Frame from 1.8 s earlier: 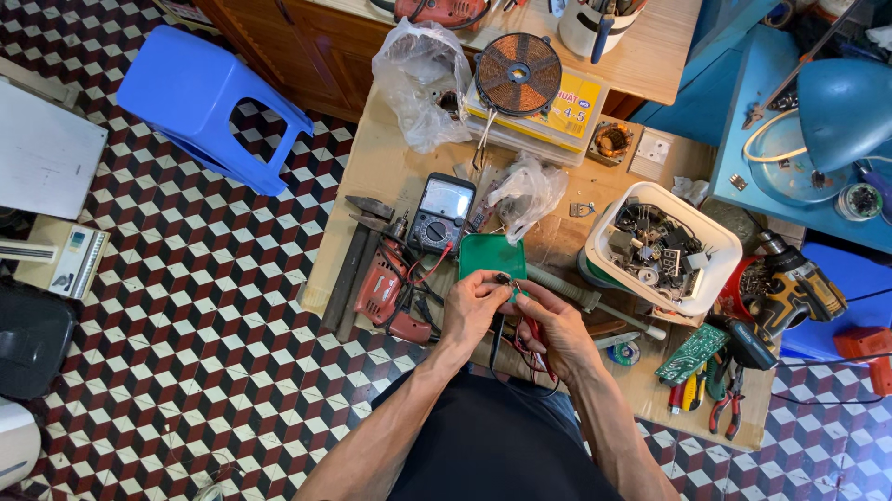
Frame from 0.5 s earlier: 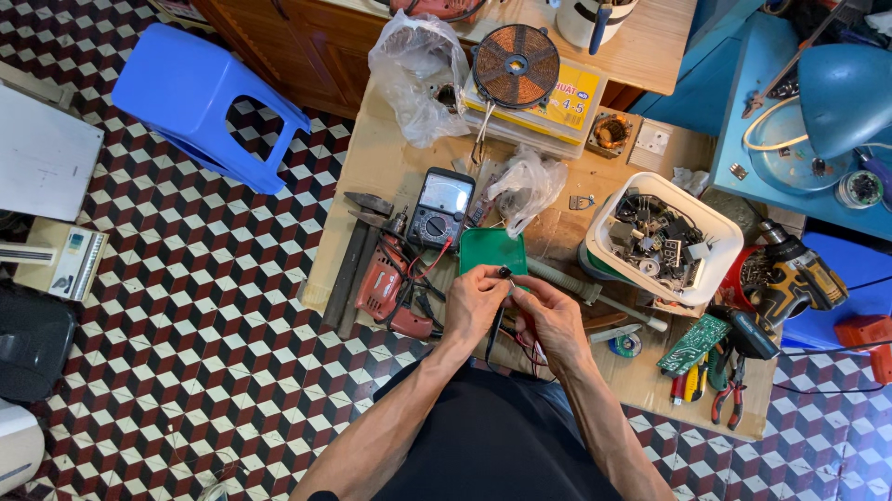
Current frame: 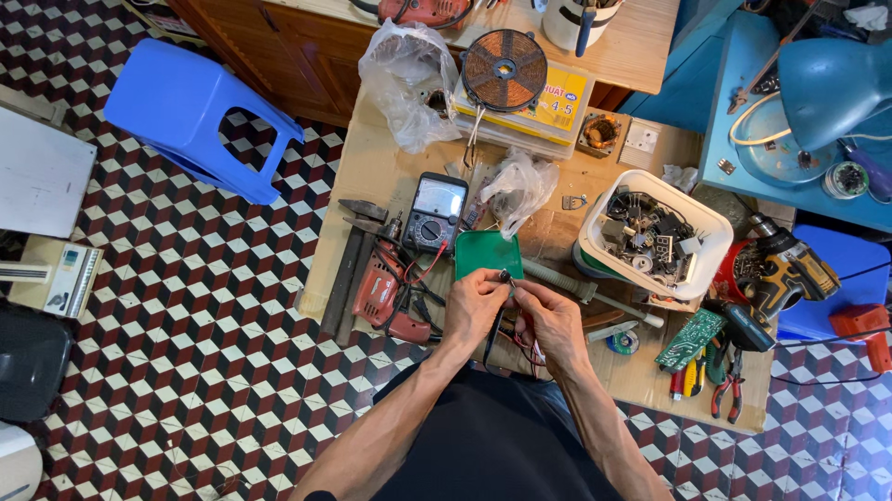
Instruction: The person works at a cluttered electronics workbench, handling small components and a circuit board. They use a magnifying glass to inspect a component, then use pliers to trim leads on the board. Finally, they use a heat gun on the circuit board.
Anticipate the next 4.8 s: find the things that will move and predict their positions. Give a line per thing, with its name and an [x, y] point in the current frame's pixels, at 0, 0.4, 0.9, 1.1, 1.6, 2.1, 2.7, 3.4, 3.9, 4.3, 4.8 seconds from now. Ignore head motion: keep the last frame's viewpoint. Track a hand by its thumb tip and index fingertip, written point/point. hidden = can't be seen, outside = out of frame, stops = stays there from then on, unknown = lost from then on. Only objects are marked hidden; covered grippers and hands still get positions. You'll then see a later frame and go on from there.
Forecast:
white plastic tub of electronic parts: [655, 238] [655, 238] [655, 238] [655, 238] [646, 249] [670, 241] [670, 241] [661, 250] [639, 252] [629, 253] [624, 256]
black multimeter probe: [493, 328] [496, 302] [540, 264] stops
red multimeter probe: [523, 323] [511, 321] [521, 314] [524, 312] [534, 304] stops
left hand: [507, 288]/[504, 279] [497, 278]/[495, 271] [555, 300]/[558, 285] [611, 316]/[619, 293] [598, 250]/[562, 235] [610, 258]/[560, 234] [620, 236]/[589, 213] [612, 246]/[575, 228] [591, 247]/[569, 243] stops
right hand: [524, 293]/[514, 283] [502, 328]/[499, 318] [568, 296]/[557, 289] [617, 313]/[604, 300] [777, 254]/[761, 254] [801, 188]/[801, 187] [805, 180]/[811, 185] [781, 183]/[782, 186] [723, 187]/[730, 176] [725, 183]/[729, 179] [734, 185]/[743, 170]

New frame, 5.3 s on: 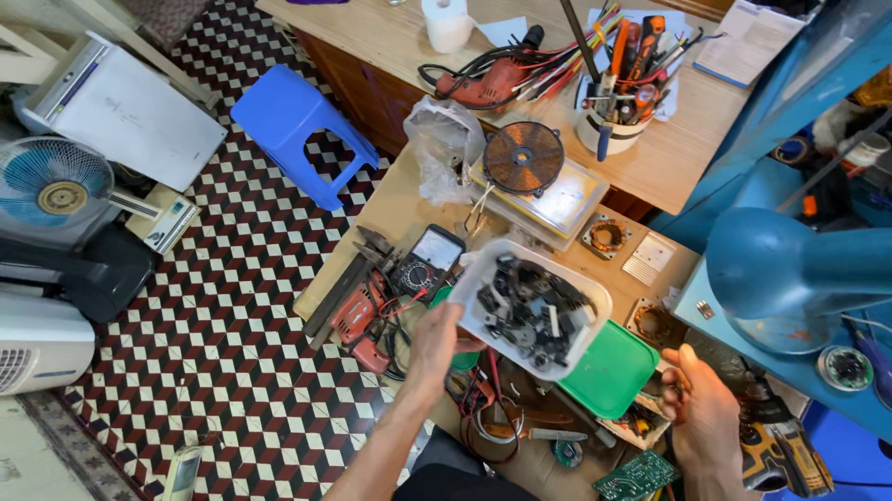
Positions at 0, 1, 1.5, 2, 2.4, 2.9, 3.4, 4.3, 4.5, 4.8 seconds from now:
white plastic tub of electronic parts: [530, 308] [415, 205] stops
small black electronic component: hidden [591, 392] [630, 394] [642, 397] [636, 391] [633, 386] [626, 379] [620, 356] [618, 353] [618, 365]
left hand: [454, 304]/[470, 301] [385, 211]/[382, 197] [608, 380]/[622, 387] [623, 387]/[629, 394] [624, 382]/[622, 388] [617, 378]/[616, 385] [612, 372]/[614, 380] [612, 362]/[613, 361] [611, 359]/[611, 357] [618, 369]/[618, 369]
right hand: [686, 351]/[664, 355] [606, 404]/[597, 389] [646, 409]/[648, 396] [657, 405]/[652, 392] [655, 400]/[649, 387] [651, 390]/[643, 379] [645, 378]/[634, 369] [632, 375]/[628, 357] [631, 371]/[621, 369] [629, 374]/[619, 375]

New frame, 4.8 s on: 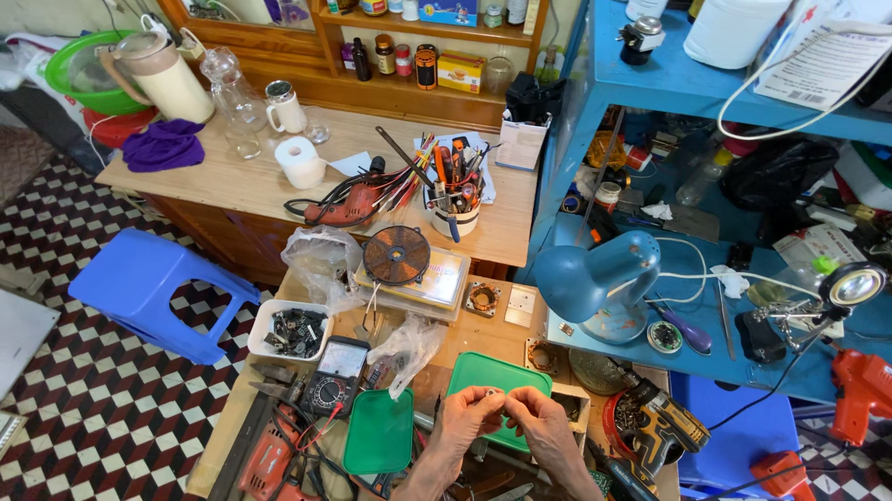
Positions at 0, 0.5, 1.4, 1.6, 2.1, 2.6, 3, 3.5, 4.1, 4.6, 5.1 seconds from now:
small black electronic component: [499, 395] [505, 393] [511, 393] [511, 392] [512, 394] [512, 402] [512, 395] [508, 398] hidden hidden [388, 446]
left hand: [498, 397]/[501, 399] [492, 389]/[500, 396] [497, 387]/[500, 386] [498, 388]/[501, 386] [497, 390]/[503, 388] [504, 401]/[508, 387] [505, 401]/[507, 389] [502, 398]/[506, 396] [337, 448]/[344, 446] [321, 463]/[330, 459] [381, 447]/[392, 446]
right hand: [510, 400]/[505, 406] [517, 395]/[510, 399] [527, 392]/[518, 394] [526, 392]/[518, 394] [525, 393]/[520, 397] [524, 398]/[522, 401] [524, 395]/[519, 398] [518, 400]/[512, 399] [475, 458]/[472, 456] [412, 485]/[409, 487] [391, 451]/[396, 448]

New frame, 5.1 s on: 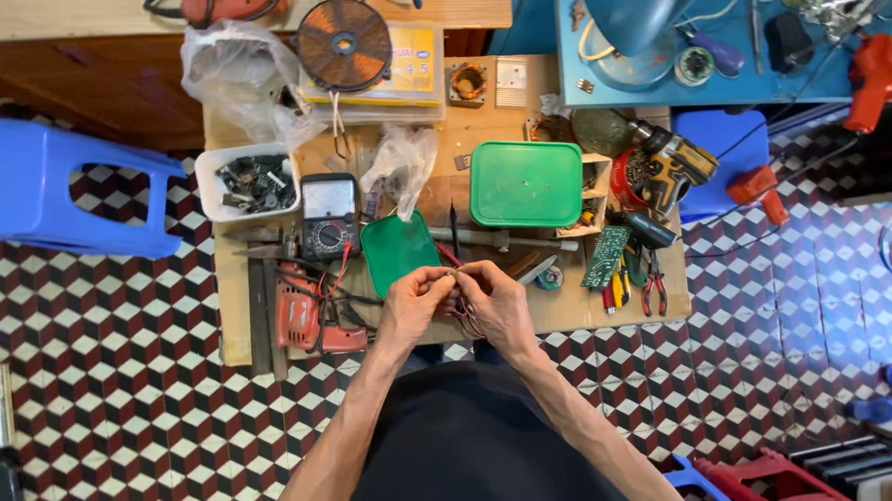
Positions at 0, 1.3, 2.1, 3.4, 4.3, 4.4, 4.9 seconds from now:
green circuit board: [605, 257] [545, 176] [526, 177] [537, 187] [560, 183] [561, 181] [574, 178]
small black electronic component: [454, 273] [519, 156] [492, 152] [488, 163] [498, 150] [499, 142] [508, 145]
left hand: [450, 275]/[456, 271] [515, 160]/[511, 157] [490, 153]/[486, 154] [485, 164]/[482, 162] [493, 152]/[491, 151] [495, 143]/[493, 141] [503, 149]/[503, 148]
right hand: [462, 275]/[462, 272] [564, 194]/[597, 139] [537, 201]/[572, 141] [597, 199]/[586, 198] [575, 160]/[558, 159] [575, 160]/[558, 158] [582, 158]/[564, 163]

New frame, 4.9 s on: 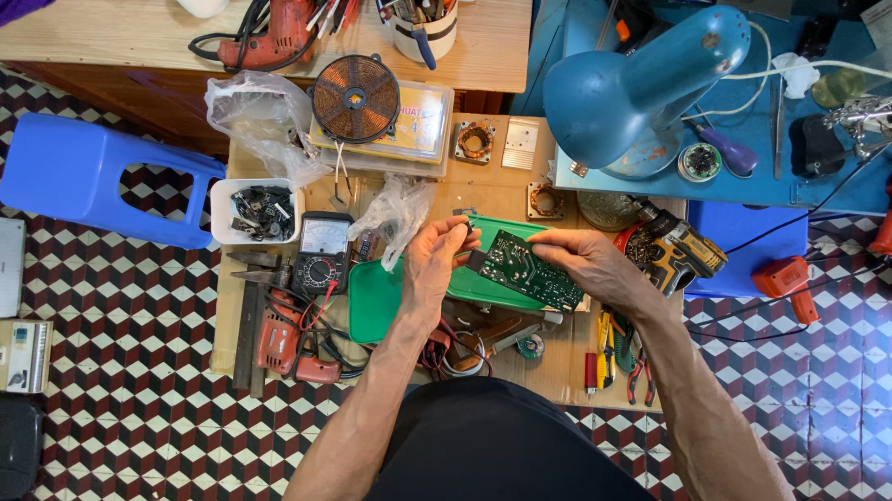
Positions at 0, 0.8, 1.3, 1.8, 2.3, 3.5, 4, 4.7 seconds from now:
green circuit board: [528, 271] [503, 268] [524, 252] stops
small black electronic component: [468, 224] [455, 251] [492, 256] [494, 260] [499, 257] [508, 265] [514, 268] [519, 266]
left hand: [459, 230]/[466, 224] [449, 254]/[452, 240] [482, 261]/[481, 251] [484, 266]/[482, 258] [491, 264]/[486, 257] [503, 274]/[500, 264] [506, 275]/[506, 263] [511, 276]/[507, 264]
right hand: [541, 252]/[527, 250] [510, 240]/[511, 233] [506, 268]/[509, 253] [506, 268]/[510, 259] [509, 263]/[513, 257] [523, 272]/[527, 258] [529, 270]/[530, 258] [526, 264]/[527, 261]

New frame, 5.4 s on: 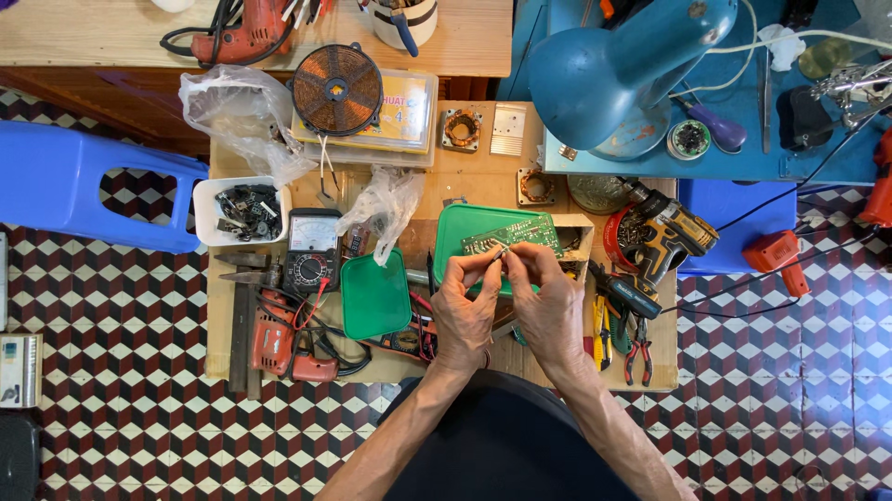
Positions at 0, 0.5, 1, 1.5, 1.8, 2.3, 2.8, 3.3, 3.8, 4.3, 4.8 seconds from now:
small black electronic component: [503, 252] [504, 252] [504, 254] [505, 255] [505, 256] [512, 258] [507, 255] [508, 257] [507, 256] [510, 260] [421, 247]
left hand: [498, 267]/[491, 257] [503, 270]/[495, 262] [493, 259]/[492, 250] [492, 262]/[494, 254] [501, 267]/[496, 255] [508, 271]/[504, 258] [498, 263]/[497, 253] [499, 265]/[499, 258] [500, 260]/[499, 256] [501, 265]/[500, 258] [422, 251]/[419, 233]
right hand: [510, 259]/[517, 248] [509, 255]/[514, 248] [517, 262]/[519, 248] [515, 261]/[517, 249] [517, 260]/[522, 249] [522, 260]/[524, 251] [517, 265]/[521, 249] [518, 265]/[517, 248] [513, 271]/[517, 252] [512, 274]/[514, 255] [515, 280]/[511, 220]

